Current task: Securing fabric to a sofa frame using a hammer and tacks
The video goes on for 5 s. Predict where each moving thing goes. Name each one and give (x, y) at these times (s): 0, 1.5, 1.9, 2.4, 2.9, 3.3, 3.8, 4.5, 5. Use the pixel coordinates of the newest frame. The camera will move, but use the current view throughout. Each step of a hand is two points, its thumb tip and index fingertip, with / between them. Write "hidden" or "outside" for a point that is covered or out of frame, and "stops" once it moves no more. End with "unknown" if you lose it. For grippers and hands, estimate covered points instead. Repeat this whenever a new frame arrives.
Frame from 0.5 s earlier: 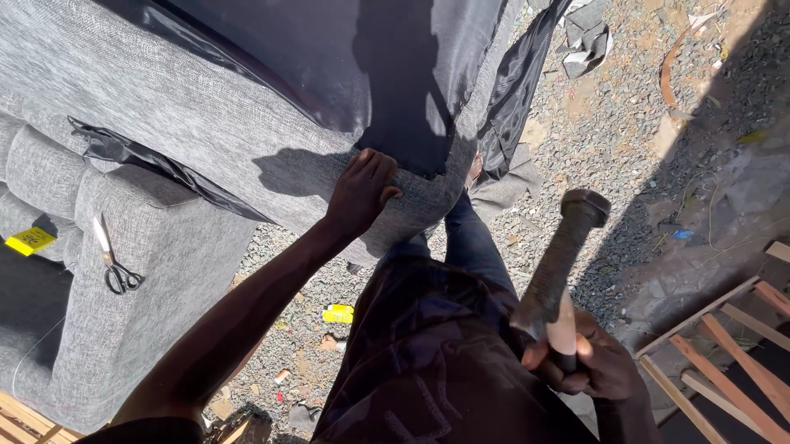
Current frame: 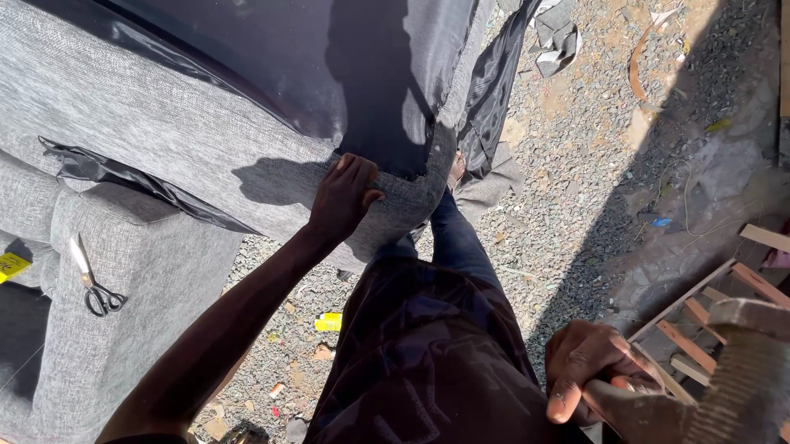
metal hammer: (704, 388) (479, 115) (493, 116) (499, 239) (436, 171) (413, 160) (465, 120) (437, 156) (459, 174)
left hand: (390, 191)/(372, 182) (378, 184)/(366, 169) (378, 183)/(363, 168) (364, 180)/(355, 144) (366, 185)/(359, 160) (365, 185)/(352, 156) (367, 185)/(355, 158) (371, 183)/(358, 155) (374, 184)/(375, 160)
right hand: (616, 381)/(545, 399) (485, 211)/(494, 172) (488, 210)/(500, 175) (554, 320)/(526, 295) (482, 253)/(476, 211) (451, 222)/(442, 188) (471, 211)/(477, 175) (447, 226)/(441, 200) (482, 223)/(478, 195)

